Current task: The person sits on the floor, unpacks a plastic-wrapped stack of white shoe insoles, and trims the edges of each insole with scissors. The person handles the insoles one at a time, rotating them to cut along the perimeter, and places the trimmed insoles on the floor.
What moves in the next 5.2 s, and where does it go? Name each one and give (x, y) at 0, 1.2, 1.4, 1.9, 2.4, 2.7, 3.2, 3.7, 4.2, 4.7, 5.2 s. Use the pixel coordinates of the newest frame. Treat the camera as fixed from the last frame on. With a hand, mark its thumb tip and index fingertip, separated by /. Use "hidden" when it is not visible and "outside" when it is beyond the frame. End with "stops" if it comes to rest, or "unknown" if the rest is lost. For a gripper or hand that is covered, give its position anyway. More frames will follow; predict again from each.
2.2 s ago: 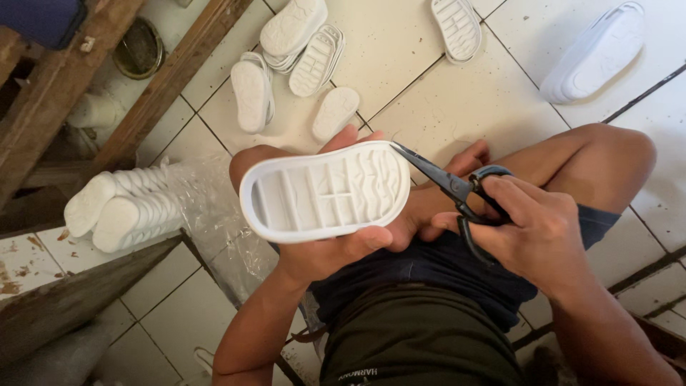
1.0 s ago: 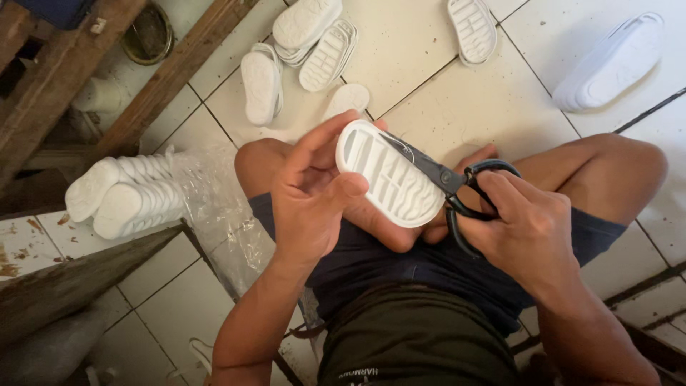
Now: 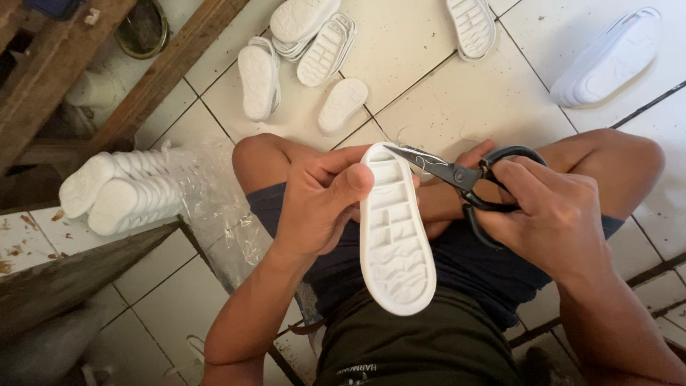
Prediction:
black-handled scissors: (465, 180) (455, 194) (462, 193) (461, 196) (467, 197) (463, 198) (475, 166) (531, 89) (460, 124) (455, 136) (453, 191)
white ribbed insole: (394, 227) (325, 184) (338, 201) (355, 211) (349, 184) (380, 167) (397, 156) (490, 61) (473, 21) stops
white ribbed insole: (323, 53) (323, 53) (323, 53) (323, 53) (323, 53) (323, 53) (323, 53) (323, 53) (341, 45) (398, 134) (371, 174)
left hand: (363, 173)/(394, 153) (396, 196)/(351, 129) (392, 204)/(343, 126) (406, 207)/(361, 130) (411, 212)/(372, 136) (412, 226)/(397, 154) (412, 186)/(417, 159) (356, 90)/(338, 65) (347, 72)/(335, 55) (364, 129)/(360, 80) (339, 147)/(340, 91)
right hand: (481, 193)/(498, 173) (434, 230)/(454, 195) (444, 227)/(482, 200) (450, 226)/(484, 206) (448, 226)/(496, 214) (459, 226)/(490, 204) (447, 193)/(447, 186) (498, 94)/(487, 107) (443, 129)/(441, 135) (434, 164)/(429, 175) (439, 218)/(470, 198)

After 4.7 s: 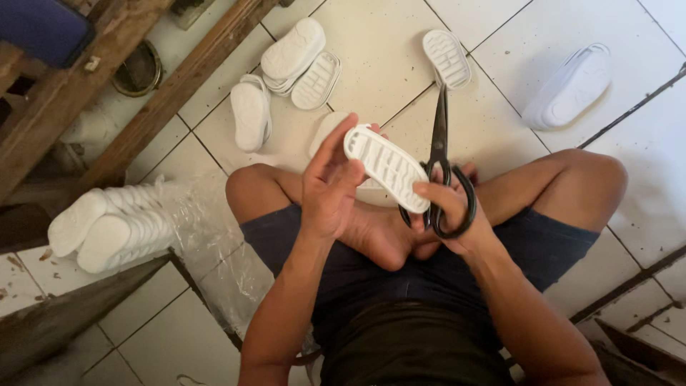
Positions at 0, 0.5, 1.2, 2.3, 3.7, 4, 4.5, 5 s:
black-handled scissors: (439, 161) (442, 213) (438, 201) (461, 173) (442, 215) (448, 204) (452, 216) (454, 213)
white ribbed insole: (388, 167) (372, 214) (405, 238) (394, 231) (389, 213) (390, 249) (388, 202) (413, 229)
left hand: (355, 159)/(348, 113) (333, 178)/(332, 126) (368, 203)/(367, 159) (384, 209)/(416, 195) (402, 272)/(400, 208) (396, 313)/(424, 224) (356, 204)/(358, 138) (385, 228)/(384, 165)
right hand: (422, 188)/(418, 198) (430, 239)/(458, 218) (448, 215)/(460, 208) (434, 211)/(437, 218) (452, 237)/(470, 225) (435, 233)/(438, 208) (445, 257)/(458, 225) (455, 237)/(482, 227)

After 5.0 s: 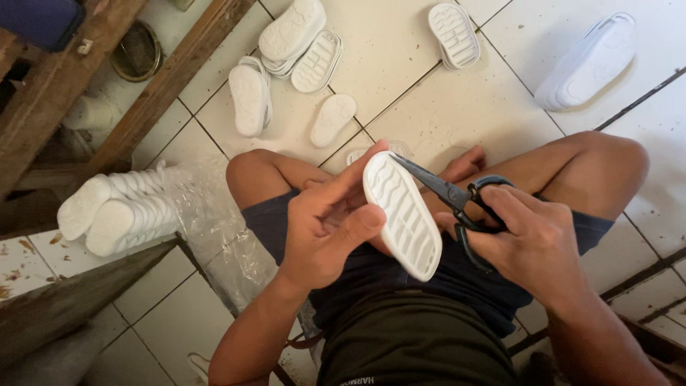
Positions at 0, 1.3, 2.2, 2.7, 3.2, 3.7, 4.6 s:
black-handled scissors: (456, 198) (457, 152) (453, 201) (442, 201) (458, 186) (507, 84) (437, 160)
white ribbed insole: (402, 214) (366, 217) (327, 207) (385, 212) (385, 183) (454, 34) (454, 34)
white ribbed insole: (364, 155) (364, 155) (364, 155) (364, 155) (364, 155) (390, 157) (374, 165)
left hand: (377, 213)/(378, 148) (385, 203)/(397, 173) (386, 240)/(347, 151) (410, 272)/(413, 203) (388, 172)/(405, 165) (387, 173)/(394, 137) (359, 150)/(356, 103)
right hand: (455, 224)/(484, 214) (428, 203)/(434, 216) (455, 227)/(479, 202) (458, 223)/(473, 199) (429, 216)/(431, 214) (482, 93)/(477, 102) (423, 184)/(421, 184)

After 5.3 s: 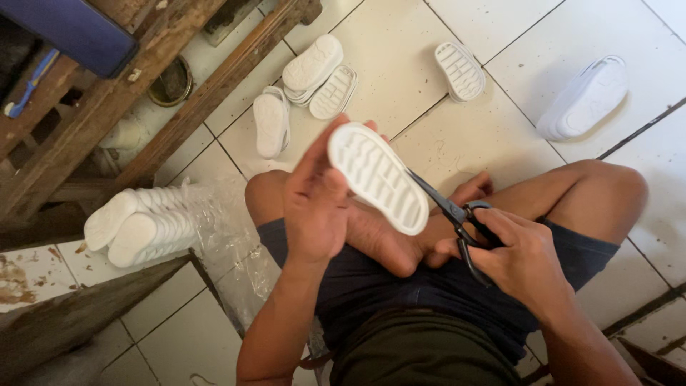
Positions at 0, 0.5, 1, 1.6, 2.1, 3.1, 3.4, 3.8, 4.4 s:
black-handled scissors: (454, 214) (455, 204) (461, 203) (465, 207) (453, 179) (461, 217) (445, 217) (443, 205) (453, 206)
white ribbed insole: (378, 178) (408, 215) (394, 232) (375, 244) (378, 230) (389, 189) (401, 206) (396, 193) (404, 230)
left hand: (334, 174)/(341, 120) (366, 196)/(383, 156) (369, 195)/(405, 193) (372, 187)/(413, 211) (388, 187)/(424, 210) (393, 247)/(394, 183) (412, 260)/(410, 185) (376, 201)/(360, 149) (369, 205)/(384, 172)
right hand: (446, 247)/(475, 219) (463, 229)/(478, 202) (457, 228)/(491, 216) (468, 233)/(489, 208) (431, 221)/(431, 210) (458, 248)/(490, 231) (458, 236)/(469, 215) (454, 224)/(465, 204) (468, 222)/(479, 204)

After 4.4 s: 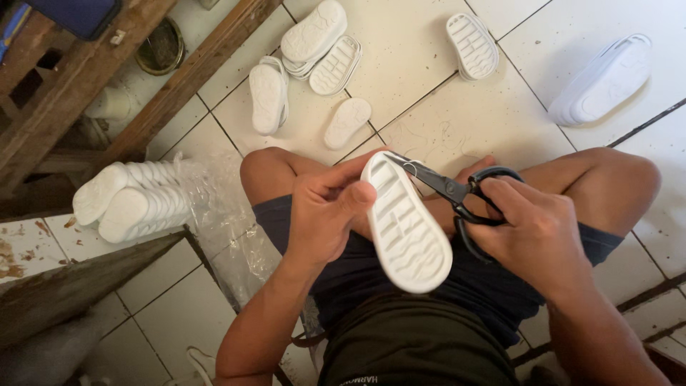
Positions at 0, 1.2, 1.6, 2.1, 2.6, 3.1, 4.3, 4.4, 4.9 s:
black-handled scissors: (456, 192) (460, 202) (460, 211) (457, 214) (460, 185) (466, 172) (446, 152) (447, 152) (480, 152)
white ribbed insole: (406, 222) (340, 176) (368, 213) (395, 194) (380, 200) (418, 166) (490, 44) stops
white ribbed insole: (336, 65) (336, 65) (336, 65) (336, 65) (336, 65) (336, 65) (348, 74) (357, 82) (443, 168)
white ribbed insole: hidden hidden hidden hidden hidden hidden hidden (345, 64) (355, 74)
left hand: (369, 188)/(386, 153) (387, 197)/(349, 136) (411, 227)/(356, 144) (405, 252)/(396, 184) (389, 248)/(410, 186) (412, 182)/(412, 161) (339, 95)/(333, 92) (349, 101)/(343, 98) (397, 156)/(393, 138)
right hand: (471, 208)/(484, 190) (444, 233)/(457, 199) (456, 243)/(483, 216) (467, 241)/(483, 219) (447, 211)/(470, 189) (441, 191)/(445, 196) (428, 159)/(433, 161) (429, 158)/(431, 160) (457, 181)/(447, 177)

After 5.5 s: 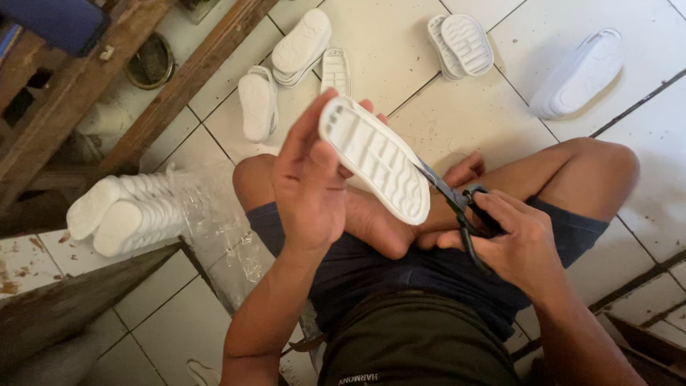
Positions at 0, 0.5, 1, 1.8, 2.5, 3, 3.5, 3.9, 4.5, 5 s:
black-handled scissors: (457, 202) (447, 196) (448, 196) (468, 193) (450, 201) (461, 208) (458, 206) (452, 209) (460, 188) (451, 198)
white ribbed insole: (375, 160) (400, 182) (401, 217) (345, 221) (318, 177) (331, 199) (348, 202) (369, 169) (387, 201) (380, 179)
left hand: (322, 148)/(331, 102) (367, 179)/(362, 129) (365, 192)/(374, 153) (378, 173)/(411, 212) (386, 198)/(337, 135) (409, 217)/(368, 150) (403, 229)/(363, 152) (401, 241)/(387, 186) (399, 298)/(427, 211) (353, 182)/(357, 122)
right hand: (443, 240)/(476, 207) (453, 220)/(468, 194) (459, 216)/(472, 206) (461, 220)/(484, 199) (436, 243)/(457, 195) (447, 240)/(480, 208) (455, 236)/(487, 214) (444, 237)/(479, 216) (439, 216)/(441, 195) (442, 233)/(444, 211)

